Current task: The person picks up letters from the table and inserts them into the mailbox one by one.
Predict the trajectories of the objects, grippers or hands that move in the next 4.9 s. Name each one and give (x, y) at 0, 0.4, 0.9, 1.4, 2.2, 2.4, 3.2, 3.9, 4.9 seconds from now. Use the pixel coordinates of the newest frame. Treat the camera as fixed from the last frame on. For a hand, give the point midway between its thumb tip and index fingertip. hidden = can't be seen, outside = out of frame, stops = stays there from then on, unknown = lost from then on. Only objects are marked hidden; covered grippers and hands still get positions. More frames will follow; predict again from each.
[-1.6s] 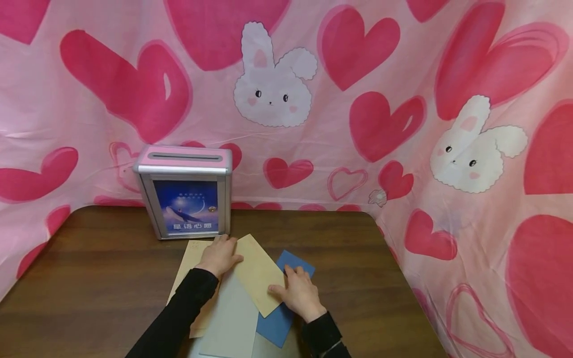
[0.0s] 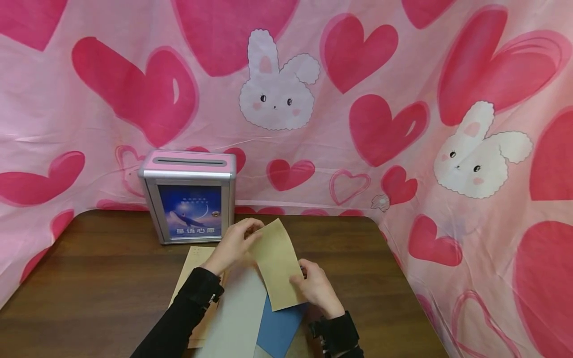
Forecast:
tan paper envelope: (278, 265) (271, 254) (273, 243) (247, 216) (183, 127) (184, 125) (188, 145) (192, 156) hidden
left hand: (258, 233) (261, 239) (255, 272) (225, 248) (150, 94) (148, 82) (161, 122) (166, 149) (191, 180)
right hand: (286, 276) (282, 264) (285, 228) (261, 197) (208, 139) (206, 140) (207, 144) (208, 152) (262, 203)

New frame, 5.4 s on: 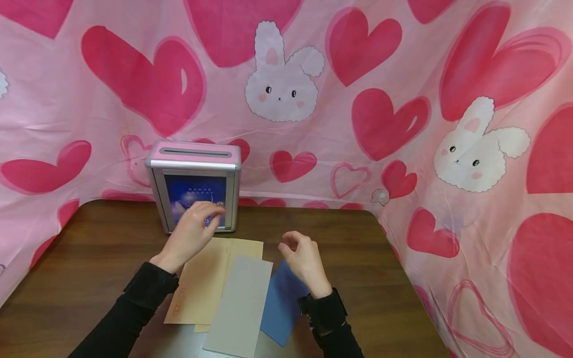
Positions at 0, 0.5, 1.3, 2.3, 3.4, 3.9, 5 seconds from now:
gray paper envelope: (242, 303) (242, 303) (240, 303) (251, 280) (266, 252) (262, 237) (205, 121)
left hand: (217, 217) (229, 257) (233, 268) (232, 249) (235, 262) (229, 262) (159, 85)
right hand: (276, 243) (270, 278) (266, 293) (262, 305) (279, 243) (274, 217) (219, 137)

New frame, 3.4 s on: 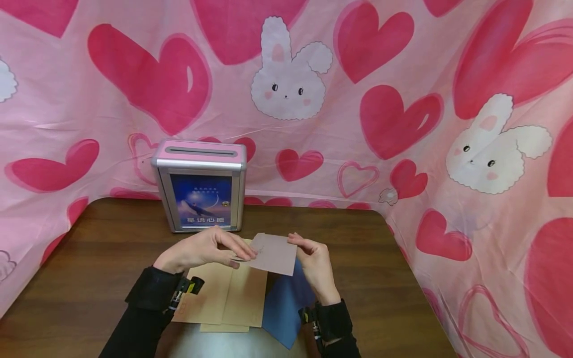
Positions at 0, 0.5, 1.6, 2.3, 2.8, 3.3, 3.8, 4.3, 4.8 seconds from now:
gray paper envelope: (271, 254) (267, 240) (209, 121) (204, 126) (208, 141) hidden hidden hidden hidden
left hand: (240, 263) (233, 264) (162, 84) (161, 93) (175, 121) (174, 146) (172, 154) (177, 164) (183, 191)
right hand: (284, 244) (279, 217) (224, 136) (220, 137) (221, 127) (215, 147) (213, 156) (225, 178) (246, 210)

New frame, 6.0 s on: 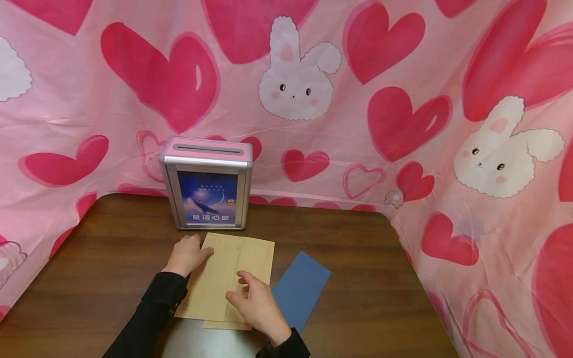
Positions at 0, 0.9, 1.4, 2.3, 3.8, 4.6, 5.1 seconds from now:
tan paper envelope with red print: (213, 275) (214, 276) (218, 278) (234, 263) (272, 240) (262, 187) (231, 133)
left hand: (199, 250) (200, 258) (207, 255) (218, 232) (241, 252) (223, 199) (188, 130)
right hand: (224, 285) (226, 295) (232, 297) (240, 308) (277, 229) (270, 176) (247, 139)

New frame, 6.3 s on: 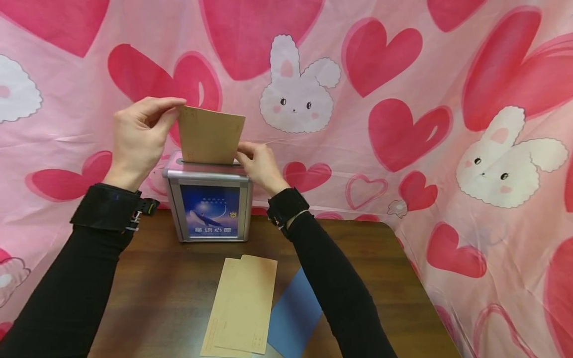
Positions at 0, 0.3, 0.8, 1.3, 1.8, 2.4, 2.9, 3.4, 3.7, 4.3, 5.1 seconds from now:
tan paper envelope with red print: (211, 136) (211, 143) (212, 151) (213, 154) (212, 157) hidden hidden hidden hidden hidden hidden
tan paper envelope: (249, 302) (249, 302) (249, 302) (249, 302) (249, 302) (249, 302) (249, 302) (249, 302) (249, 302) (250, 301) (261, 302)
left hand: (174, 104) (177, 117) (180, 137) (182, 145) (180, 155) (168, 177) (169, 214) (216, 246) (235, 257) (243, 263) (252, 257)
right hand: (226, 150) (227, 135) (227, 141) (229, 148) (229, 159) (250, 210) (272, 267) (277, 300) (268, 311) (262, 324) (275, 311)

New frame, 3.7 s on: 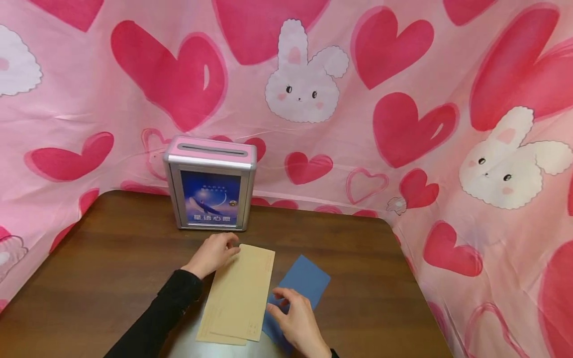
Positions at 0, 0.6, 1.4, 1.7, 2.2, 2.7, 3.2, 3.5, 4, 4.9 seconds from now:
tan paper envelope: (245, 290) (247, 291) (259, 293) (269, 284) (272, 283) (276, 280) (276, 260) (274, 247) (266, 214) (216, 129)
left hand: (232, 248) (240, 254) (250, 248) (252, 241) (249, 262) (245, 277) (241, 267) (235, 254) (224, 225) (181, 111)
right hand: (264, 302) (258, 314) (271, 303) (270, 304) (274, 300) (276, 277) (281, 252) (278, 237) (268, 202) (230, 144)

